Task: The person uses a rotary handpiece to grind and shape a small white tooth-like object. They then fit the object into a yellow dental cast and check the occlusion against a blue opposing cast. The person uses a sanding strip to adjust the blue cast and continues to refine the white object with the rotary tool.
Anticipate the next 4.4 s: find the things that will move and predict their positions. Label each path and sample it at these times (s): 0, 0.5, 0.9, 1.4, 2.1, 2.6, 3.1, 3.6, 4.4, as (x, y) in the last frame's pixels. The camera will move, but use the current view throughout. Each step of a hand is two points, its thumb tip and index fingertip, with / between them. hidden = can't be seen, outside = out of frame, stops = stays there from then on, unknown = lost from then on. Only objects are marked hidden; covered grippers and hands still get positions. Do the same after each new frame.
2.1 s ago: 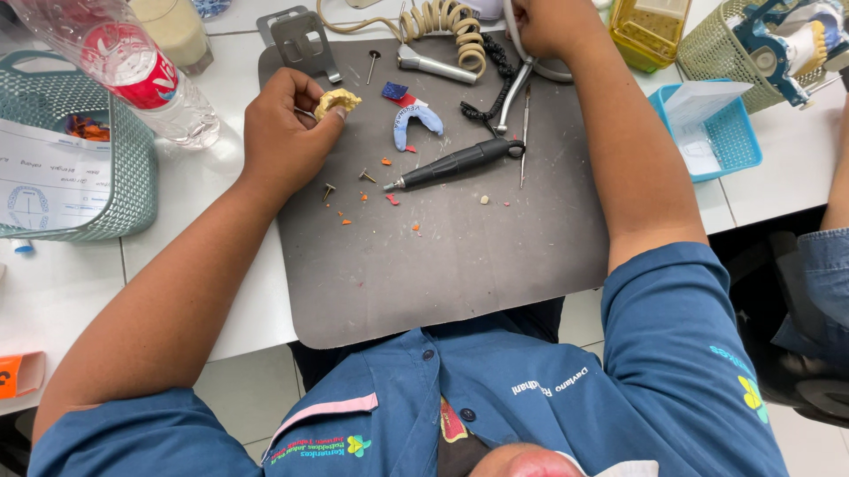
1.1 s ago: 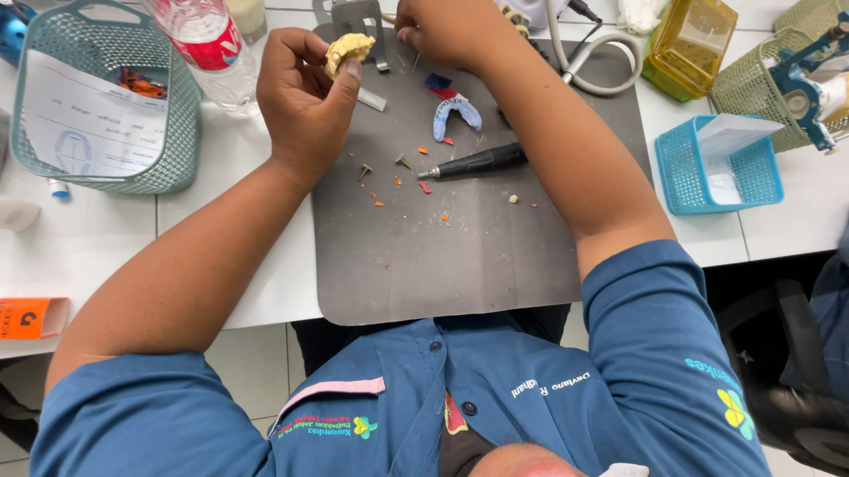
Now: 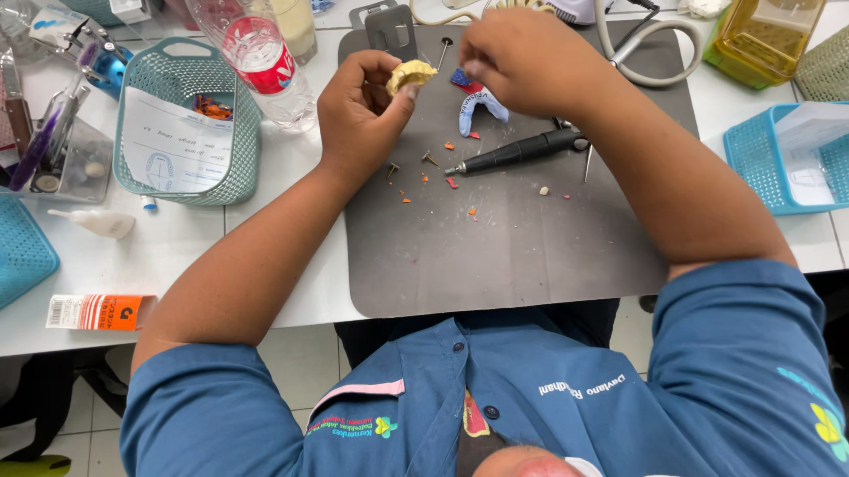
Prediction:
yellow dental cast: (411, 76) (431, 101) (394, 68) (384, 59) (436, 120) (484, 153) (481, 159) stops
black rotary handpiece: (517, 151) (517, 151) (473, 140) (543, 90) (530, 95) stops
small white tooth crown: (544, 191) (544, 191) (544, 191) (544, 191) (540, 189) (534, 169) (526, 142) (513, 155) (496, 168)
left hand: (412, 87)/(397, 68) (428, 110)/(428, 84) (391, 81)/(383, 60) (389, 66)/(378, 57) (437, 134)/(436, 98) (488, 177)/(489, 113) (488, 182)/(481, 136) (487, 183)/(482, 138) (489, 191)/(480, 138)
right hand: (472, 75)/(475, 64) (480, 177)/(476, 145) (486, 170)/(476, 145) (533, 125)/(534, 108) (549, 196)/(539, 190) (545, 178)/(543, 167) (531, 151)/(520, 142) (523, 155)/(510, 148) (505, 179)/(495, 152)

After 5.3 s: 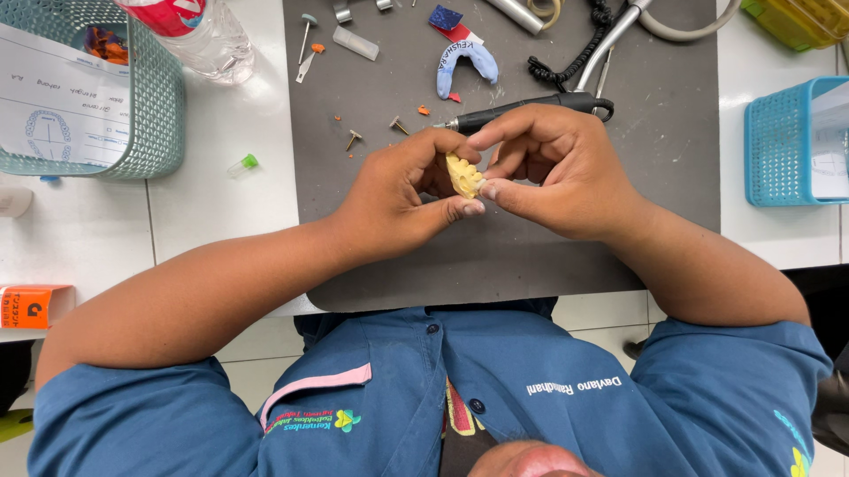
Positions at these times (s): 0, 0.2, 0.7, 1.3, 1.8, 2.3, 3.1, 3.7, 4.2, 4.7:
yellow dental cast: (463, 176) (453, 163) (467, 179) (447, 208) (447, 207) (456, 192) (465, 187) (463, 195) (443, 153) (402, 67)
small white tooth crown: (480, 187) (470, 169) (452, 168) (445, 187) (451, 186) (466, 172) (471, 171) (467, 170) (443, 128) hidden
left hand: (475, 210)/(473, 155) (468, 197)/(460, 144) (442, 172)/(499, 123) (437, 170)/(518, 159) (437, 161)/(517, 165) (431, 158)/(495, 161) (421, 153)/(468, 198) (444, 234)/(474, 174) (431, 192)/(445, 126) (390, 100)/(399, 29)
right hand: (491, 189)/(478, 145) (505, 194)/(501, 137) (475, 227)/(495, 155) (466, 248)/(481, 203) (477, 217)/(481, 212) (483, 201)/(492, 204) (480, 205)/(499, 199) (485, 190)/(492, 190) (501, 132)/(514, 93) (444, 99)/(501, 48)

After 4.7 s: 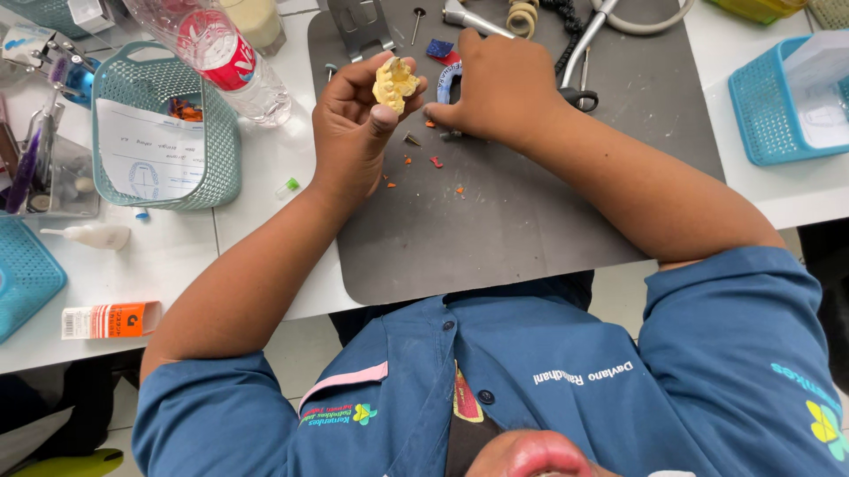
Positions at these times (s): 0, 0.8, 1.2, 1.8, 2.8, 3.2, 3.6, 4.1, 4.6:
yellow dental cast: (394, 83) (405, 110) (424, 116) (431, 131) (450, 124) (457, 166) (459, 165) (463, 183) (461, 180)
blue dental cast: (448, 82) (521, 85) (465, 107) (453, 131) (455, 146) (460, 182) (458, 181) (460, 199) (459, 195)
small white tooth crown: hidden hidden hidden hidden (437, 133) (437, 173) (438, 170) (442, 188) (438, 184)
left hand: (385, 108)/(390, 56) (396, 135)/(405, 90) (428, 160)/(419, 88) (437, 186)/(429, 104) (448, 181)/(444, 108) (448, 197)/(461, 148) (449, 199)/(464, 146) (461, 215)/(468, 158) (458, 211)/(466, 159)
right hand: (437, 112)/(480, 63) (594, 88)/(489, 88) (471, 162)/(469, 68) (451, 180)/(461, 92) (459, 170)/(478, 128) (460, 195)/(482, 146) (472, 192)/(491, 177) (483, 207)/(491, 197) (484, 209)/(489, 196)

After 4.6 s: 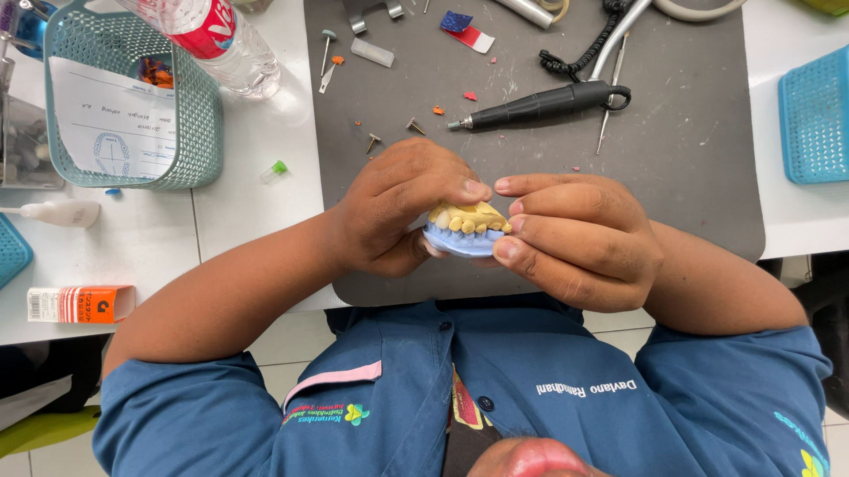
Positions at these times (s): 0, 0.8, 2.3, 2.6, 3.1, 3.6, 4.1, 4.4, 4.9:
yellow dental cast: (468, 217) (467, 199) (438, 192) (436, 188) (439, 181) (441, 182) (455, 141) (460, 143) (436, 126)
blue dental cast: (464, 241) (468, 223) (450, 212) (450, 207) (453, 200) (453, 199) (456, 165) (460, 164) (451, 138)
small white tooth crown: (442, 220) (452, 210) (447, 193) (447, 186) (452, 175) (454, 174) (457, 146) (461, 151) hidden
left hand: (463, 251)/(476, 195) (464, 250)/(469, 172) (466, 232)/(449, 157) (467, 217)/(443, 150) (462, 205)/(447, 142) (463, 206)/(447, 143) (461, 191)/(459, 120) (455, 186)/(468, 123) (462, 169)/(449, 96)
right hand: (493, 253)/(500, 243) (477, 226)/(519, 209) (463, 195)/(488, 182) (460, 191)/(479, 172) (469, 181)/(472, 159) (468, 181)/(470, 161) (465, 171)/(488, 162) (467, 168)/(493, 159) (456, 191)/(482, 140)

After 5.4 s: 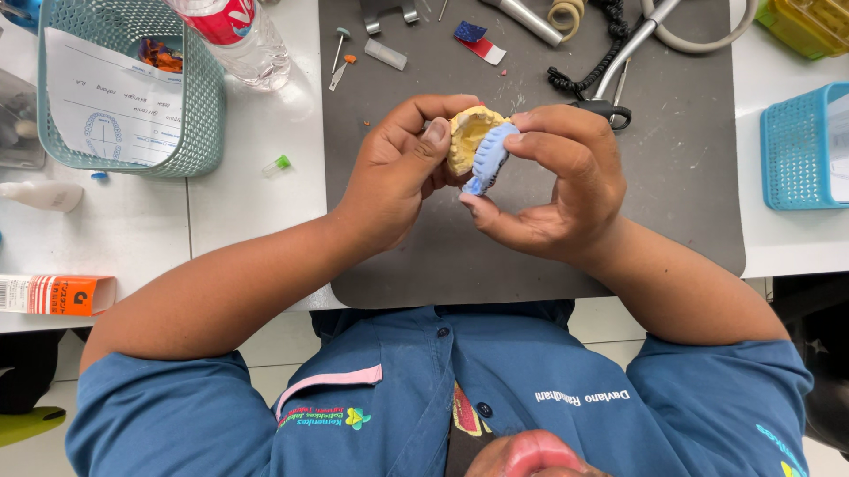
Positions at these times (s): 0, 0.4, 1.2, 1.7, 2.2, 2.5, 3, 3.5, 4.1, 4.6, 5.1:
yellow dental cast: (470, 136) (472, 139) (478, 138) (482, 141) (475, 128) (466, 130) (458, 129) (426, 82) (410, 78) (410, 83) (420, 93)
blue dental cast: (490, 158) (496, 165) (491, 161) (493, 164) (489, 146) (499, 152) (498, 138) (491, 134) (484, 181) stops
left hand: (442, 124)/(473, 109) (438, 117)/(480, 110) (459, 154)/(476, 128) (464, 166)/(476, 136) (456, 154)/(472, 123) (432, 120)/(462, 100) (417, 104)/(463, 101) (390, 72)/(417, 50) (371, 68)/(403, 48) (372, 70)/(406, 54) (385, 75)/(417, 61)
right hand: (467, 195)/(518, 143) (470, 207)/(527, 151) (471, 202)/(509, 164) (469, 195)/(511, 168) (471, 185)/(499, 155) (490, 192)/(533, 119) (499, 172)/(502, 108) (493, 174)/(499, 112) (485, 195)/(481, 142) (485, 36)/(498, 27) (477, 50)/(488, 27)

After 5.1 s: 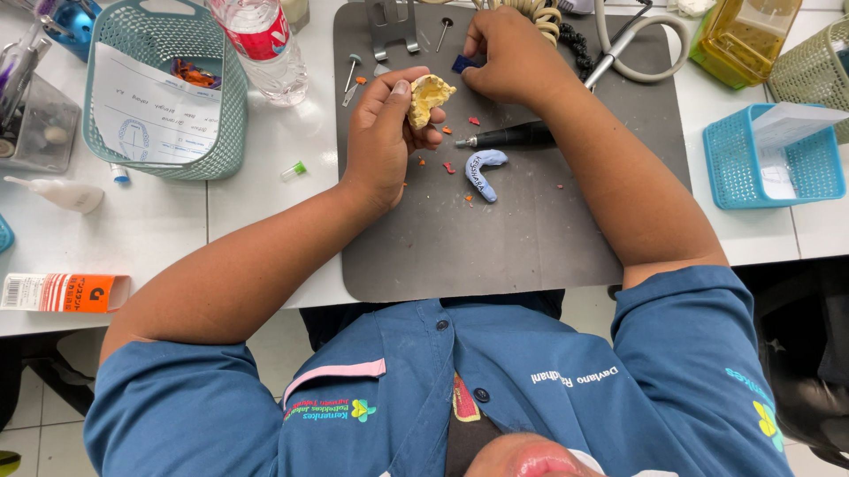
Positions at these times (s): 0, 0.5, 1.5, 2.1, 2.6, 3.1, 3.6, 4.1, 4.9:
yellow dental cast: (428, 99) (441, 110) (468, 146) (461, 150) (452, 119) (452, 116) (450, 107) (448, 109) (458, 121)
blue dental cast: (482, 170) (482, 170) (482, 170) (482, 170) (480, 154) (489, 141) (472, 137) (469, 125) (480, 115)
blue, red and white paper strip: (466, 62) (486, 95) (511, 130) (500, 135) (461, 97) (453, 95) (456, 89) (471, 101) (469, 71)
left hand: (401, 84)/(425, 75) (417, 92)/(442, 85) (459, 125)/(486, 129) (477, 153)/(484, 139) (451, 113)/(462, 99) (446, 108)/(455, 98) (450, 105)/(456, 88) (453, 120)/(457, 88) (450, 117)/(465, 85)
right hand: (468, 73)/(477, 55) (501, 94)/(510, 85) (498, 137)/(497, 123) (486, 147)/(493, 124) (494, 189)/(487, 130) (491, 178)/(497, 118) (464, 178)/(490, 105) (461, 160)/(489, 96) (464, 154)/(504, 94)

